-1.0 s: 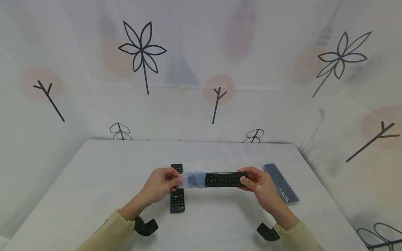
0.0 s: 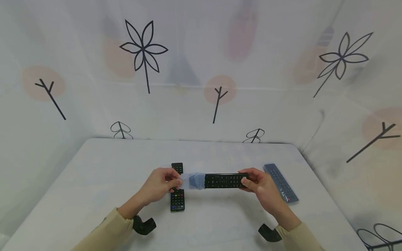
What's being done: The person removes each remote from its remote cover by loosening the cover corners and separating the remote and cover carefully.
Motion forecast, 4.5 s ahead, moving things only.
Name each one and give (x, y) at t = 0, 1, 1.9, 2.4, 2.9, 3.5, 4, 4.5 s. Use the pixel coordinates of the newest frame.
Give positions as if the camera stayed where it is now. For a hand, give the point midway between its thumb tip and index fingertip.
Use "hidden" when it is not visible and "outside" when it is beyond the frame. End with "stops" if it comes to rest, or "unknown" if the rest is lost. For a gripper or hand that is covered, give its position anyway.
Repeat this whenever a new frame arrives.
black remote with white label: (220, 181) (220, 181) (216, 181) (218, 187) (217, 188) (220, 187) stops
right hand: (246, 178) (247, 179) (238, 182) (236, 189) (234, 190) (241, 188) stops

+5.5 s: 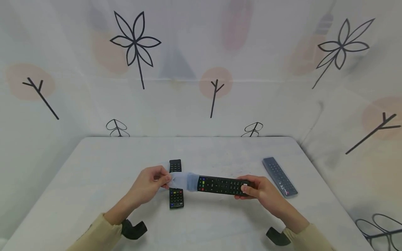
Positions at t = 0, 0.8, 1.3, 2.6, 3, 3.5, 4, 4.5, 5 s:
black remote with white label: (221, 185) (224, 184) (242, 176) (231, 188) (228, 190) (228, 191) (228, 191) (228, 192) (226, 193)
translucent blue remote cover: (184, 181) (183, 178) hidden (175, 167) (183, 171) (187, 173) (188, 177) stops
right hand: (243, 185) (245, 184) (262, 179) (252, 187) (249, 189) (250, 188) (250, 188) (251, 188) (253, 183)

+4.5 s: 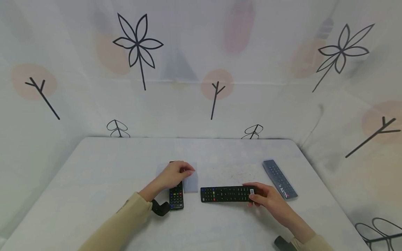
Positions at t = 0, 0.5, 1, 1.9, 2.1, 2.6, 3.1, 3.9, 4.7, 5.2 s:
black remote with white label: (229, 194) (227, 196) (223, 191) (213, 185) (211, 183) (205, 182) stops
right hand: (252, 191) (254, 186) (249, 178) (230, 162) (226, 161) (217, 159) (212, 162) (213, 161) (247, 162) (279, 167)

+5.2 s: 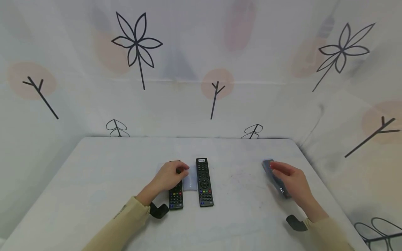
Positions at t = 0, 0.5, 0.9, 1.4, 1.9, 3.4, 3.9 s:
black remote: (276, 178) (276, 178) (276, 178) (279, 179) (277, 179) (238, 184) (223, 189)
translucent blue remote cover: (276, 178) (276, 178) (276, 178) (279, 179) (277, 179) (238, 184) (223, 189)
left hand: (194, 172) (193, 172) (194, 172) (194, 172) (194, 172) (202, 174) (209, 177)
right hand: (279, 167) (300, 177) (295, 181) (293, 181) (291, 180) (250, 182) (236, 185)

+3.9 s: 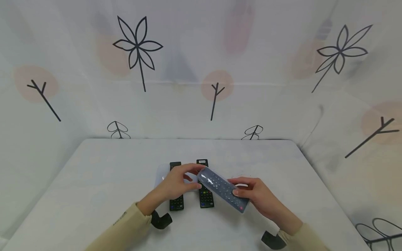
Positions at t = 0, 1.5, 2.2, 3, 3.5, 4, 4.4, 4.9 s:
black remote: (223, 189) (210, 194) (205, 197) (200, 196) (200, 195) stops
translucent blue remote cover: (223, 189) (210, 194) (205, 197) (200, 199) stops
left hand: (209, 178) (206, 180) (207, 188) (206, 186) stops
right hand: (236, 186) (222, 193) (213, 194) (206, 191) (206, 191) (208, 184) (206, 182) (210, 182)

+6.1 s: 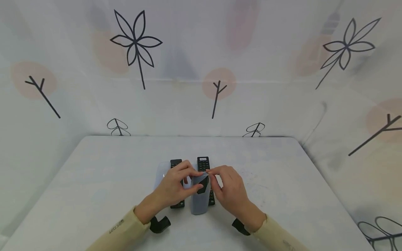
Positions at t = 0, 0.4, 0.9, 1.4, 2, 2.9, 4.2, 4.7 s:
right hand: (215, 174) (217, 176) (214, 178) (214, 177) (213, 185) stops

